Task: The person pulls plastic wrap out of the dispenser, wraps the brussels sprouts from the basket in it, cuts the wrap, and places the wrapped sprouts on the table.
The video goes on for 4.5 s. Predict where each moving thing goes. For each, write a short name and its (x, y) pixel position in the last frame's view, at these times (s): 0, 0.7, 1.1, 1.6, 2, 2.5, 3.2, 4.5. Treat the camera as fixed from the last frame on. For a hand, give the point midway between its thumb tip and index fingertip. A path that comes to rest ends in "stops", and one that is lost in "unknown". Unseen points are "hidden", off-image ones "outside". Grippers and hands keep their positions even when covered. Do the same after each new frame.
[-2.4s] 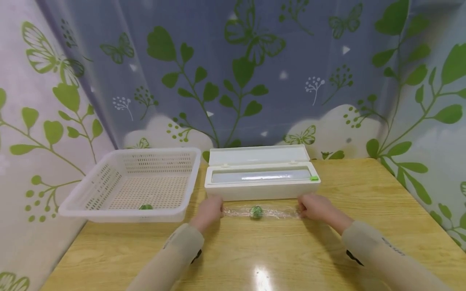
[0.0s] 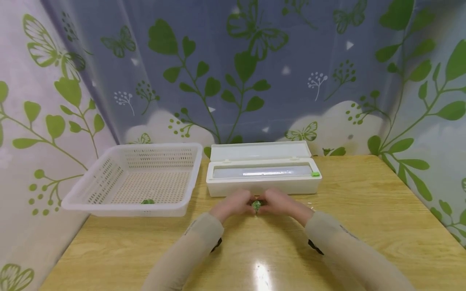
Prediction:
brussels sprout in plastic wrap: (256, 205) (270, 175) (267, 181) (265, 201) (263, 218) (259, 219) (256, 216) (262, 216)
left hand: (255, 206) (258, 189) (262, 186) (259, 201) (257, 218) (252, 215) (247, 213) (259, 209)
right hand: (255, 205) (267, 176) (269, 181) (270, 200) (268, 216) (264, 220) (257, 216) (262, 207)

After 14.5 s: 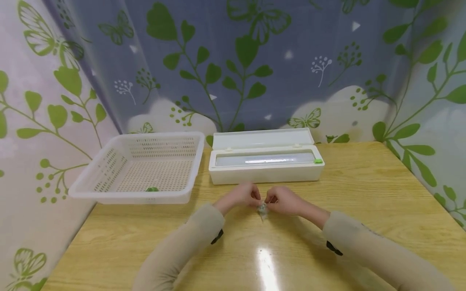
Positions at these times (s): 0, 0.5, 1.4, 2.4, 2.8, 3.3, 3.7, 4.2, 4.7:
brussels sprout in plastic wrap: (262, 209) (262, 211) (262, 199) stops

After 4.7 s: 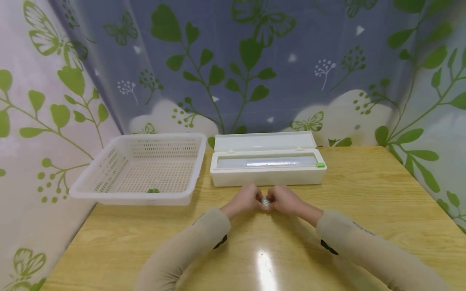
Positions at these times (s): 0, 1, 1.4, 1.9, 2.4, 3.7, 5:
brussels sprout in plastic wrap: (265, 203) (265, 204) (265, 204) (269, 196) (285, 191) (336, 188) hidden
left hand: (262, 204) (261, 200) (260, 200) (260, 194) (248, 190) (230, 192) (236, 168)
right hand: (266, 203) (265, 205) (264, 203) (265, 196) (283, 189) (333, 187) (292, 167)

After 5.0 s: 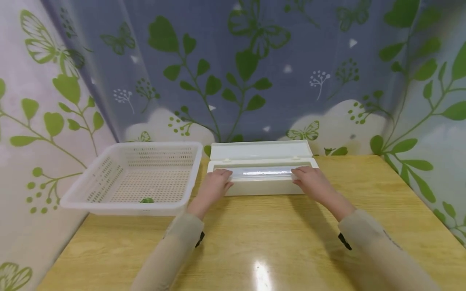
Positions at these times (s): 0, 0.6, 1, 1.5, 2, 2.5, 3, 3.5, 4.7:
clear plastic wrap sheet on a roll: (262, 172) (262, 172) (261, 171) (260, 170) (261, 170) (262, 168) (262, 165) (263, 162) (265, 158)
left hand: (233, 176) (232, 175) (230, 170) (227, 167) (227, 168) (227, 165) (225, 161) (224, 158) (221, 148)
right hand: (289, 175) (290, 176) (289, 172) (290, 167) (292, 165) (294, 161) (296, 158) (300, 156) (309, 147)

